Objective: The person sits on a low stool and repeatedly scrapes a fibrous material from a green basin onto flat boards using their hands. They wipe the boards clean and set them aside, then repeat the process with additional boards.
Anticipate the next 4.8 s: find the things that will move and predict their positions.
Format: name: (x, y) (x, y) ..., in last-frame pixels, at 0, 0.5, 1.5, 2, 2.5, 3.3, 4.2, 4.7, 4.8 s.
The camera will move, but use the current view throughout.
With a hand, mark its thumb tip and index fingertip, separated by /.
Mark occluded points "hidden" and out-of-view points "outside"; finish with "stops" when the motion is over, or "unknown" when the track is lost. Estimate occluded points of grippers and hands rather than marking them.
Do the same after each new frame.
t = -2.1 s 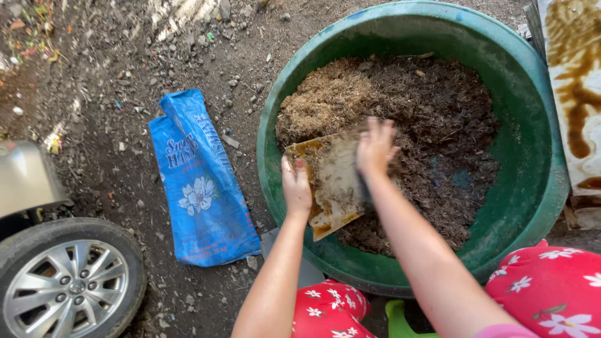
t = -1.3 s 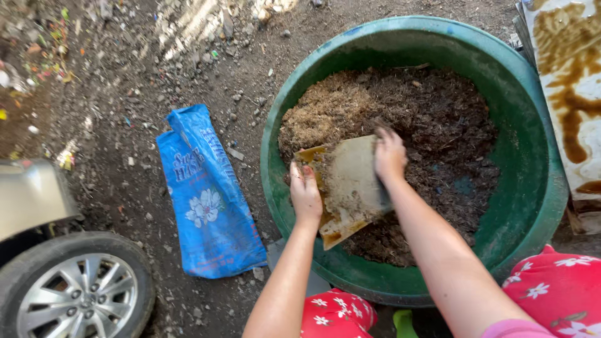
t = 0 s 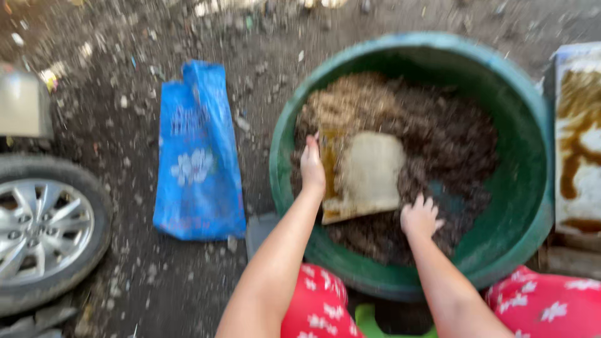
clump of brown fibre: (385, 198) (396, 224) (337, 164) (374, 141) (325, 174) (385, 170) (338, 145) (338, 167) (332, 197)
left hand: (309, 138)/(318, 133) (312, 132)/(326, 124) (309, 140)/(321, 125) (306, 142)/(314, 128) (295, 144)/(306, 134) (297, 145)/(311, 137) (294, 139)/(312, 129) (316, 137)/(324, 132) (315, 135)/(324, 133)
right hand: (407, 201)/(422, 188) (382, 255)/(388, 223) (329, 179)/(328, 159) (365, 141)/(380, 134) (327, 187)/(322, 170) (383, 166)/(380, 160) (338, 150)/(339, 139) (341, 176)/(338, 163) (336, 200)/(330, 189)

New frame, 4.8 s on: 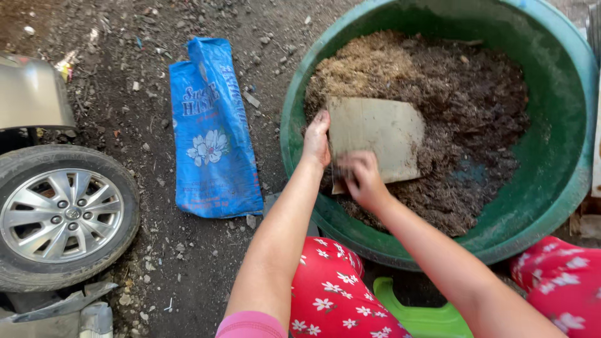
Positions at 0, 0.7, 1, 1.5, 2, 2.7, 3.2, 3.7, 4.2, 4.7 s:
flat grey rectangular board: (374, 141) (376, 140) (371, 149) (365, 155) (354, 156) (373, 148) (371, 145) (382, 157) (384, 147) (379, 155)
clump of brown fibre: (346, 169) (341, 193) (381, 180) (418, 155) (459, 149) (483, 120) (376, 141) (436, 82) (362, 162) (434, 84)
left hand: (325, 106)/(335, 103) (332, 111)/(342, 108) (323, 123)/(327, 120) (319, 128)/(319, 127) (297, 136)/(295, 125) (314, 164)/(310, 158) (325, 171)/(316, 168) (336, 179)/(327, 173) (333, 180)/(323, 173) (336, 184)/(326, 178)
right hand: (350, 173)/(343, 162) (351, 196)/(345, 185) (377, 181)/(379, 173) (414, 155)/(417, 146) (449, 153)/(448, 140) (469, 142)/(480, 112) (353, 166)/(355, 151) (424, 95)/(430, 82) (350, 181)/(347, 170) (421, 89)/(426, 73)

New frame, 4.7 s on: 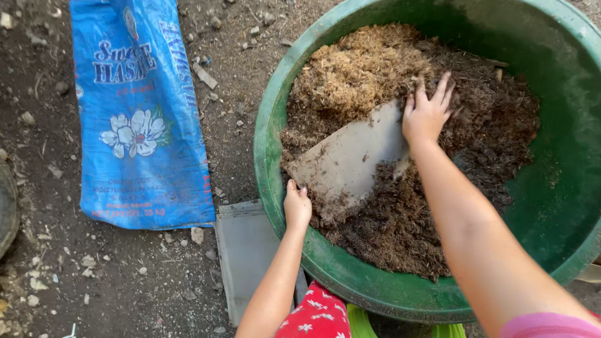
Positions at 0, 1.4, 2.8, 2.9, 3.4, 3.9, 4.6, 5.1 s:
flat grey rectangular board: (351, 160) (354, 164) (371, 147) (380, 135) (366, 145) (367, 155) (360, 167) (358, 161)
clump of brown fibre: (427, 94) (419, 116) (465, 164) (465, 164) (462, 173) (391, 176) (430, 139) (401, 132)
left hand: (303, 188)/(290, 179) (294, 184)/(301, 183) (318, 167)/(300, 156) (324, 154)/(314, 140) (293, 174)/(294, 164) (312, 193)/(310, 186) (311, 204)/(300, 194) (311, 205)/(300, 195)
right hand: (410, 95)/(418, 78) (417, 120)/(438, 103) (434, 173)/(446, 145) (434, 179)/(454, 148) (430, 189)/(445, 160) (384, 188)/(397, 170) (419, 145)/(429, 129) (395, 145)/(401, 126)

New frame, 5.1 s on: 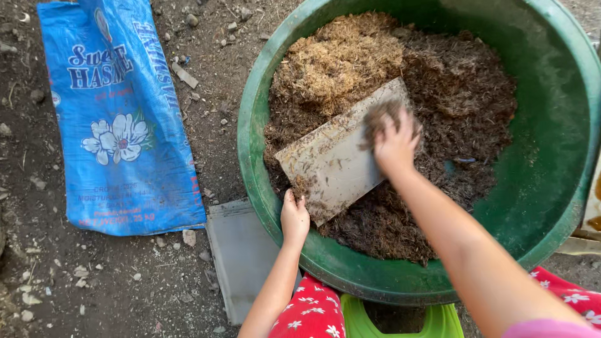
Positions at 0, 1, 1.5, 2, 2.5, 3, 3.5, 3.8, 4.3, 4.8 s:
flat grey rectangular board: (346, 152) (347, 156) (356, 151) (358, 157) (343, 165) (354, 147) (362, 147) (359, 150) stops
clump of brown fibre: (385, 120) (405, 102) (319, 146) (327, 138) (395, 101) (357, 180) (294, 157) (315, 179) (321, 186) (391, 169)
left hand: (302, 198)/(290, 189) (305, 204)/(294, 196) (308, 204)/(299, 196) (309, 206)/(301, 195) (308, 203)/(304, 195) (305, 200)/(301, 185) (310, 199)/(301, 185) (310, 197)/(307, 185) (290, 187)/(302, 189) (308, 193)/(301, 189)
right hand: (380, 133)/(385, 114) (402, 117)/(406, 108) (331, 161)/(327, 159) (346, 156)/(332, 149) (389, 104)/(392, 98) (355, 185)/(359, 191) (297, 164)/(291, 158) (311, 193)/(305, 184) (315, 199)/(315, 194) (380, 166)/(382, 157)

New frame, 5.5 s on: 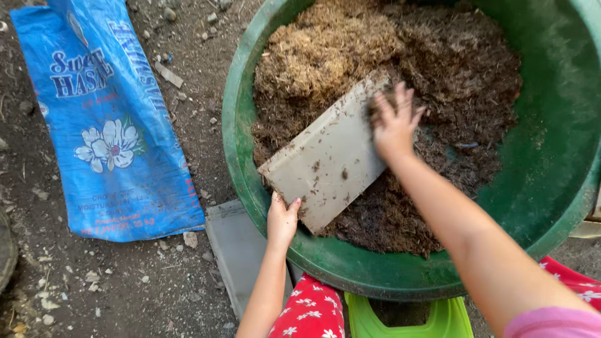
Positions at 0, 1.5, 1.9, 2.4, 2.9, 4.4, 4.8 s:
flat grey rectangular board: (333, 155) (339, 160) (338, 158) (349, 151) (345, 138) (353, 122) (364, 128)
clump of brown fibre: (387, 108) (391, 80) (341, 116) (439, 119) (336, 164) hidden hidden
left hand: (297, 199)/(285, 185) (303, 195)/(288, 185) (304, 197)/(289, 186) (306, 194)/(288, 185) (301, 193)/(283, 183) (294, 120)/(274, 113) (303, 134)/(305, 111)
right hand: (378, 116)/(372, 90) (391, 94)/(392, 83) (332, 113)/(332, 108) (425, 124)/(430, 109) (329, 181)/(330, 169) (431, 119)/(426, 90) (439, 114)/(445, 76)

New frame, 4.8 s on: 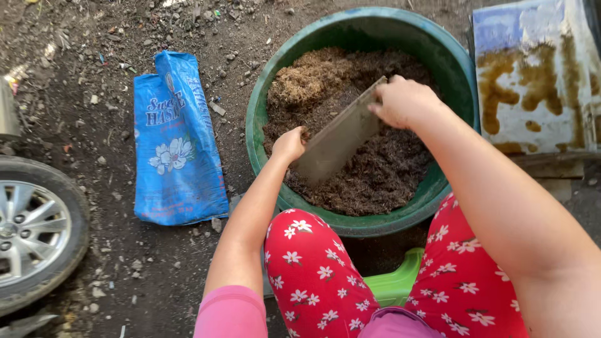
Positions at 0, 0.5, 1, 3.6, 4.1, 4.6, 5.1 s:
flat grey rectangular board: (343, 134) (337, 133) (335, 140) (239, 206) stops
brown-stained glossy board: (535, 80) (535, 80) (535, 80) (535, 80) (535, 80) (535, 80) (551, 70)
left hand: (304, 145)/(306, 131) (320, 135)/(318, 131) (320, 143)/(309, 119) (224, 218)/(201, 209) (307, 85)/(287, 45) (323, 135)/(308, 108) (317, 137)/(305, 113)
right hand: (370, 106)/(375, 88) (373, 105)/(377, 84) (374, 115)/(377, 93) (405, 105)/(401, 78) (557, 77)/(563, 69) (506, 132)/(495, 140) (530, 113)/(504, 123)

